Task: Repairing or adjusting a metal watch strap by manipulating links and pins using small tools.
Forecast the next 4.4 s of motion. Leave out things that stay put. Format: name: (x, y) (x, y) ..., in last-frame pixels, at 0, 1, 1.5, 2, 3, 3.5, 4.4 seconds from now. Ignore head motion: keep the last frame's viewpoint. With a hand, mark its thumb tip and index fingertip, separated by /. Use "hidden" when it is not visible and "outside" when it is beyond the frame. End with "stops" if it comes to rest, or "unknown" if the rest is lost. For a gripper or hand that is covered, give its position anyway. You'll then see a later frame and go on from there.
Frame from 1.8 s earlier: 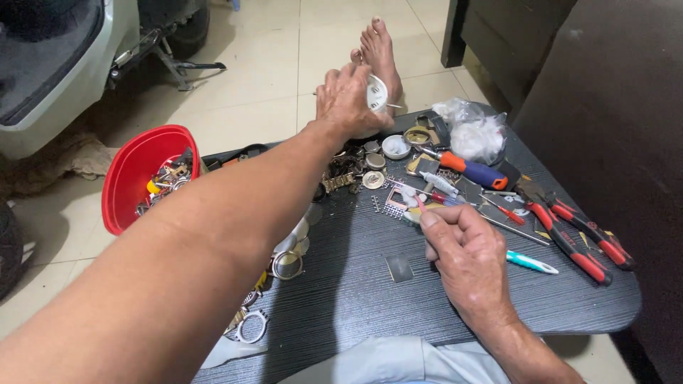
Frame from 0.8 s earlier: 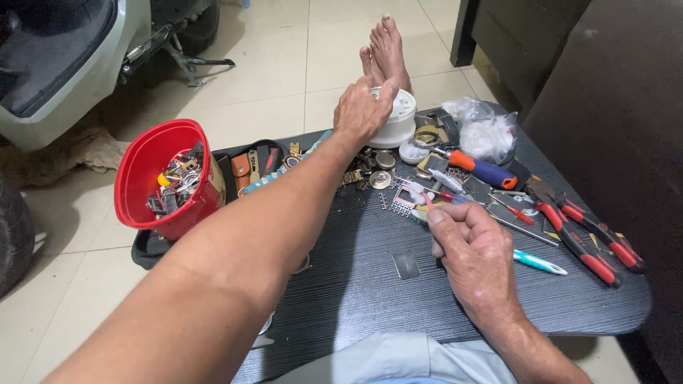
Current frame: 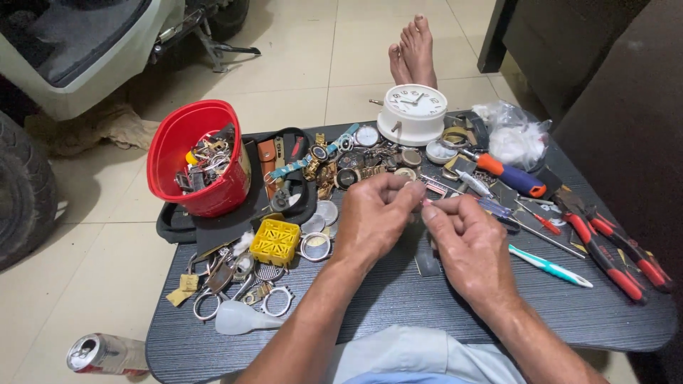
pink tweezers: (427, 203) hidden hidden hidden (482, 182) stops
white and teal toothbrush: (528, 257) (528, 257) (528, 257) (528, 257) (492, 217) (504, 237) (504, 237)
square metal watch case with link strap: (435, 189) (435, 189) (435, 189) (435, 189) (423, 198) (402, 200) (394, 212)
left hand: (419, 190)/(415, 192) (404, 201)/(397, 185) (404, 200)/(398, 188) (403, 200)/(399, 190) (419, 209)/(410, 200) (396, 208)/(390, 179) (394, 217)/(401, 202)
right hand: (425, 211)/(424, 212) (452, 150)/(467, 159) (467, 165)/(475, 167) (478, 166)/(485, 166) (496, 219)/(507, 210) (450, 230)/(451, 230) (414, 222)/(404, 206)

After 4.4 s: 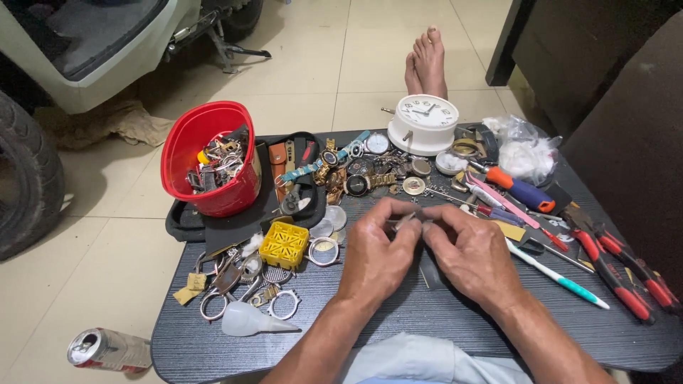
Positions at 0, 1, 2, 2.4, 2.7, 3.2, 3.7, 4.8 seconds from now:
square metal watch case with link strap: (409, 221) (382, 219) (375, 220) (369, 218) (369, 219) (364, 223) (365, 222) (360, 227)
silver link strap piece: hidden (410, 199) (405, 214) (411, 220) stops
round gold watch movement: (413, 186) (413, 186) (399, 202) (392, 214) stops
left hand: (410, 226)/(418, 211) (399, 218)/(402, 199) (395, 216)/(397, 202) (389, 211)/(388, 198) (390, 212)/(389, 200) (385, 211)/(384, 199) (386, 213)/(384, 200) (379, 214)/(379, 203)
right hand: (429, 232)/(419, 216) (424, 219)/(433, 193) (410, 239)/(414, 208) (415, 236)/(433, 207) (413, 231)/(430, 203) (393, 205)/(394, 196) (399, 217)/(398, 196) (444, 248)/(457, 207)

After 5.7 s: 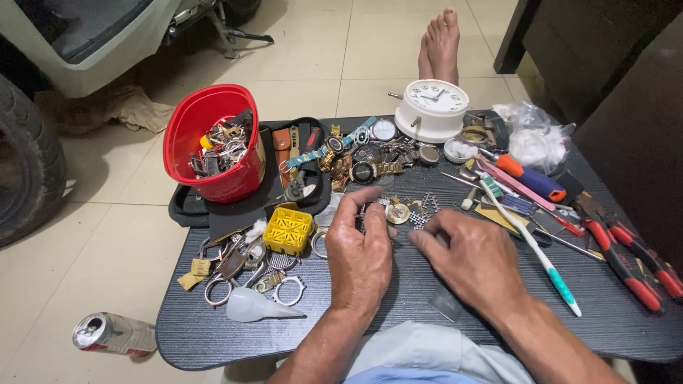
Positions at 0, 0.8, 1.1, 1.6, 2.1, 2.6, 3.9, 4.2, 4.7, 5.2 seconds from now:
square metal watch case with link strap: (363, 218) (391, 216) (402, 219) (407, 223) (410, 224) (412, 223) (413, 225) (414, 227) (420, 235) (407, 221)
left hand: (370, 211)/(380, 192) (398, 213)/(399, 196) (408, 218)/(408, 198) (410, 227)/(407, 202) (410, 224)/(405, 200) (413, 225)/(413, 209) (409, 224)/(405, 205) (409, 224)/(405, 206) (409, 223)/(418, 227) (389, 209)/(398, 213)
right hand: (418, 238)/(429, 237) (433, 220)/(439, 218) (442, 214)/(445, 200) (436, 219)/(435, 205) (432, 223)/(431, 210) (429, 227)/(422, 202) (430, 225)/(431, 212) (429, 231)/(432, 213) (431, 231)/(431, 212) (451, 230)/(449, 219)

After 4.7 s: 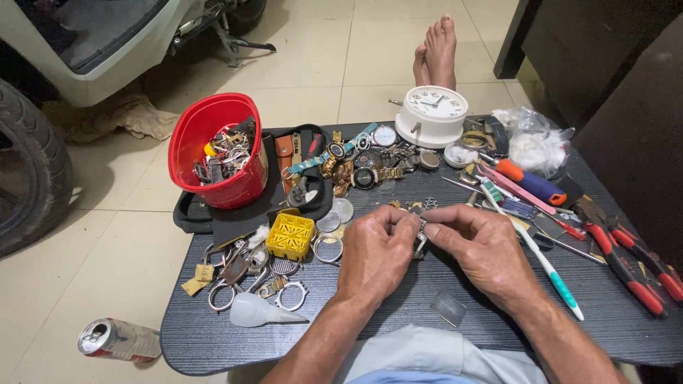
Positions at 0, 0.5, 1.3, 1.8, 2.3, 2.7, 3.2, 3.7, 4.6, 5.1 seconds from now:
square metal watch case with link strap: (419, 237) (406, 223) (407, 228) (408, 230) (409, 231) (409, 229) (410, 228) (413, 229) stops
left hand: (408, 226)/(417, 229) (388, 212)/(397, 215) (393, 211)/(401, 215) (394, 212)/(402, 218) (395, 213)/(402, 220) (395, 212)/(402, 219) (395, 211)/(404, 217) (399, 213)/(407, 220) (401, 213)/(409, 222) (401, 217)/(408, 229)
right hand: (430, 233)/(430, 214) (451, 232)/(448, 221) (460, 218)/(456, 219) (462, 216)/(463, 218) (449, 229)/(451, 235) (448, 231)/(450, 227) (455, 224)/(451, 219) (436, 232)/(443, 209) stops

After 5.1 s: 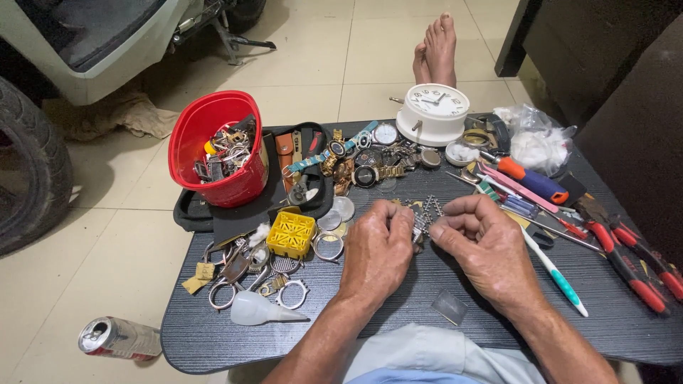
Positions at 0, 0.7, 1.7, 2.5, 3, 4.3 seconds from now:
white and teal toothbrush: (534, 245) (534, 245) (534, 245) (534, 245) (495, 216) (598, 254)
square metal watch case with link strap: (416, 231) (417, 231) (424, 237) (428, 245) (431, 249) (428, 243)
left hand: (403, 215)/(409, 227) (401, 213)/(413, 226) (424, 242)/(421, 251) (434, 247)/(430, 246) stops
right hand: (436, 233)/(450, 209) (437, 228)/(438, 206) (469, 215)/(471, 215) (499, 194)/(507, 189) (531, 198)/(534, 200) (494, 201)/(504, 197)

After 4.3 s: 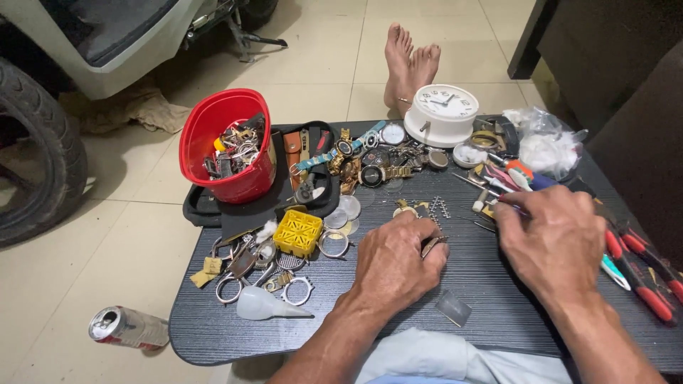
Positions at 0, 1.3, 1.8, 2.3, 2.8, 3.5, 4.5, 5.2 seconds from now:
white and teal toothbrush: (603, 260) (568, 221) stops
square metal watch case with link strap: (432, 244) (435, 242) (437, 242) (437, 242) (438, 242) (439, 242) (437, 243) (436, 217)
small watchmaker's hammer: (481, 201) (471, 214) (471, 226) (468, 226) (469, 227) (467, 227) stops
left hand: (436, 247)/(435, 246) (442, 244)/(437, 243) (440, 244)/(439, 241) (440, 243)/(440, 240) (442, 243)/(440, 240) (444, 244)/(439, 244) (442, 246)/(440, 242) (441, 218)/(446, 217)
right hand: (500, 204)/(510, 201) (483, 228)/(483, 222) (482, 242)/(481, 233) (481, 240)/(480, 233) (482, 239)/(481, 234) (478, 241)/(478, 240) (474, 242)/(476, 241) (472, 239)/(474, 243)

